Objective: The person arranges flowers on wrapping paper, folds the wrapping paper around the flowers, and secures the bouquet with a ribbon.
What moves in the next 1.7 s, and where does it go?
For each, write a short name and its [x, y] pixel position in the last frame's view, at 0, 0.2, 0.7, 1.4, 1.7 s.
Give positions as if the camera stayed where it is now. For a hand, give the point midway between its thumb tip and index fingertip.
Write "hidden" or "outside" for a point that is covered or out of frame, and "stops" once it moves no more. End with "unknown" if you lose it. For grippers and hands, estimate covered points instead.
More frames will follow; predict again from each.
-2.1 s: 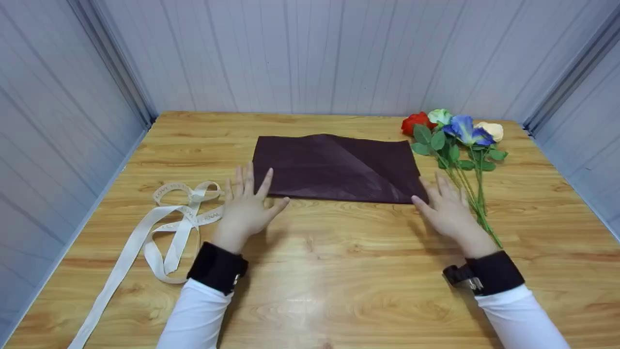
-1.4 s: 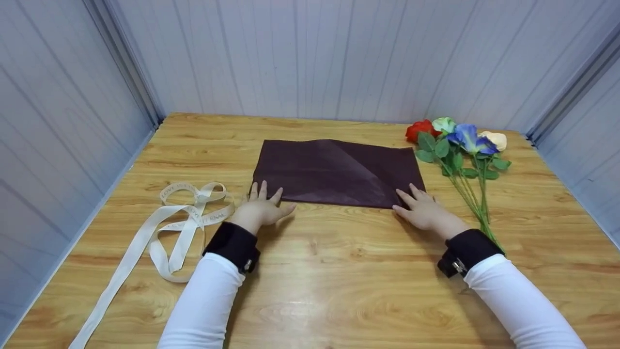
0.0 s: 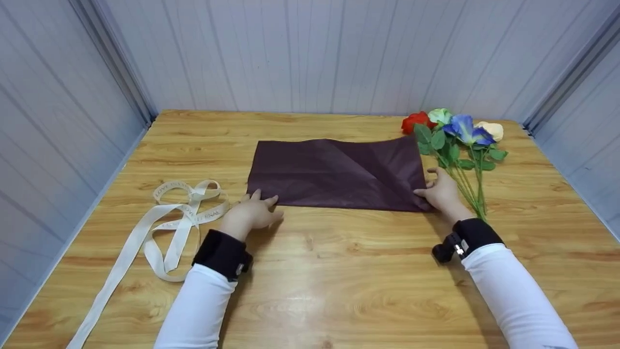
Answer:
burgundy wrapping paper: [336, 175] [336, 175] [338, 170] [342, 165] [344, 158]
right hand: [417, 179] [417, 177] [420, 174] [422, 170] [426, 168]

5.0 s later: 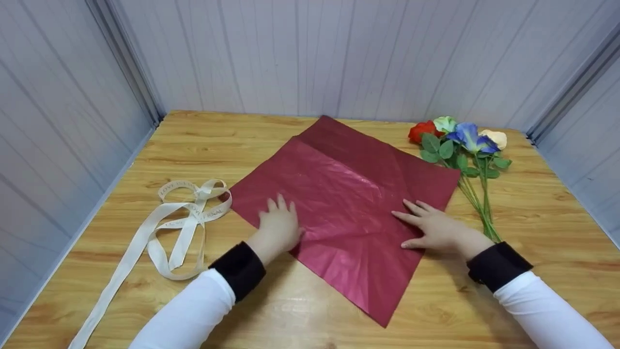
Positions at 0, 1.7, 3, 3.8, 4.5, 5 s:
pale green rose: [445, 124] hidden [422, 83] [350, 118] [343, 121] [343, 120]
left hand: [297, 215] [301, 235] stops

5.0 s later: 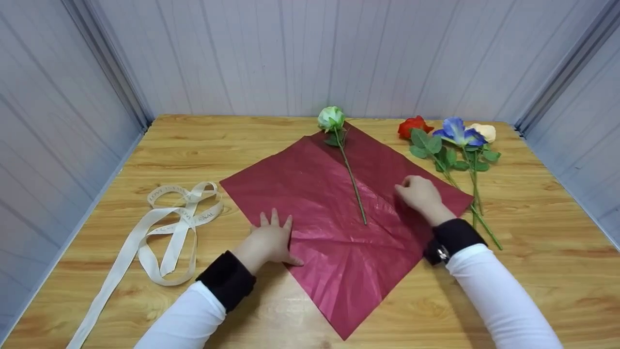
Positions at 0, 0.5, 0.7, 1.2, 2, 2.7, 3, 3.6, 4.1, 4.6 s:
red rose: [413, 128] [413, 128] [412, 128] [413, 127] [454, 63] [363, 82] [345, 95] [356, 117] stops
right hand: [397, 189] [464, 202] [473, 211] [475, 213] [463, 178] [380, 184] [362, 191] [360, 200] [358, 201] [394, 194]

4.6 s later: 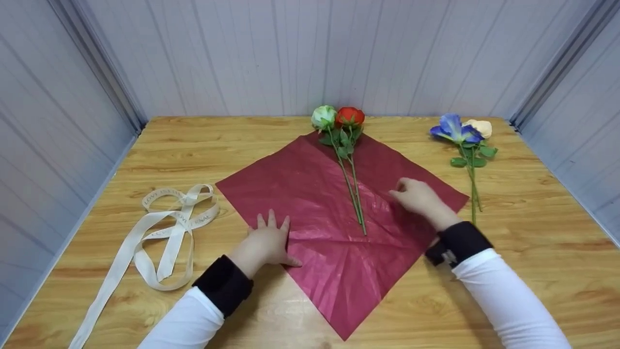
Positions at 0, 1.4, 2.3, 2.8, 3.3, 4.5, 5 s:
blue flower: [455, 130] [455, 128] [350, 100] [334, 121] stops
cream rose: [480, 128] [480, 128] [480, 128] [480, 128] [480, 128] [474, 128] [473, 107]
right hand: [391, 193] [467, 190] [370, 181] [358, 198] [357, 204] [469, 212] unknown

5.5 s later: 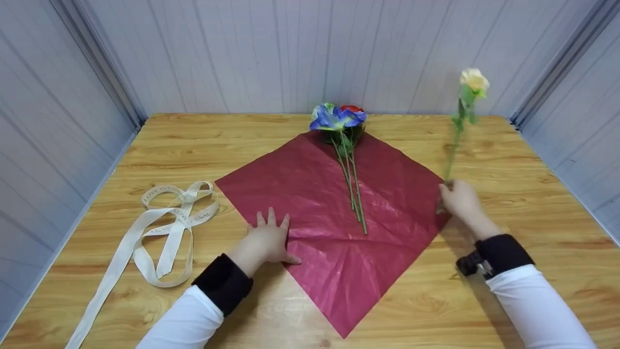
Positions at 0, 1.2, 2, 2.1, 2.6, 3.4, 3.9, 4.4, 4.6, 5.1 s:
burgundy wrapping paper: [342, 206] [342, 206] [342, 206] [342, 206] [342, 206] [342, 192] stops
cream rose: [474, 82] [355, 105] stops
right hand: [433, 183] [364, 208] [400, 253] [400, 251] [398, 243] [409, 227] [392, 225] [326, 250] [328, 250] [373, 253]

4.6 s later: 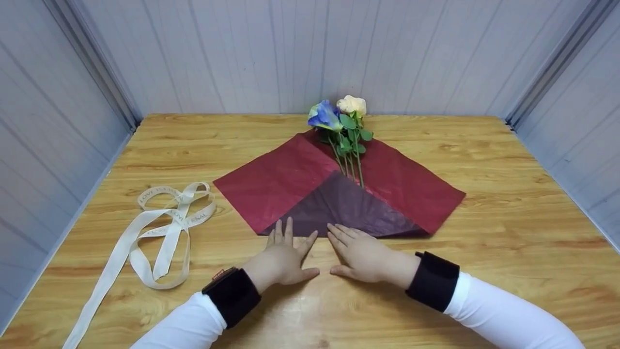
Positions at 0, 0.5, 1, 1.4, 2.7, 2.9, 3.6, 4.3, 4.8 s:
burgundy wrapping paper: [339, 191] [339, 191] [339, 191] [339, 191] [340, 190] [340, 190] [343, 188] [357, 183] [366, 181]
left hand: [317, 249] [316, 252] [314, 251] [310, 249] [297, 227] [305, 226] unknown
right hand: [327, 250] [372, 252] [407, 253] unknown

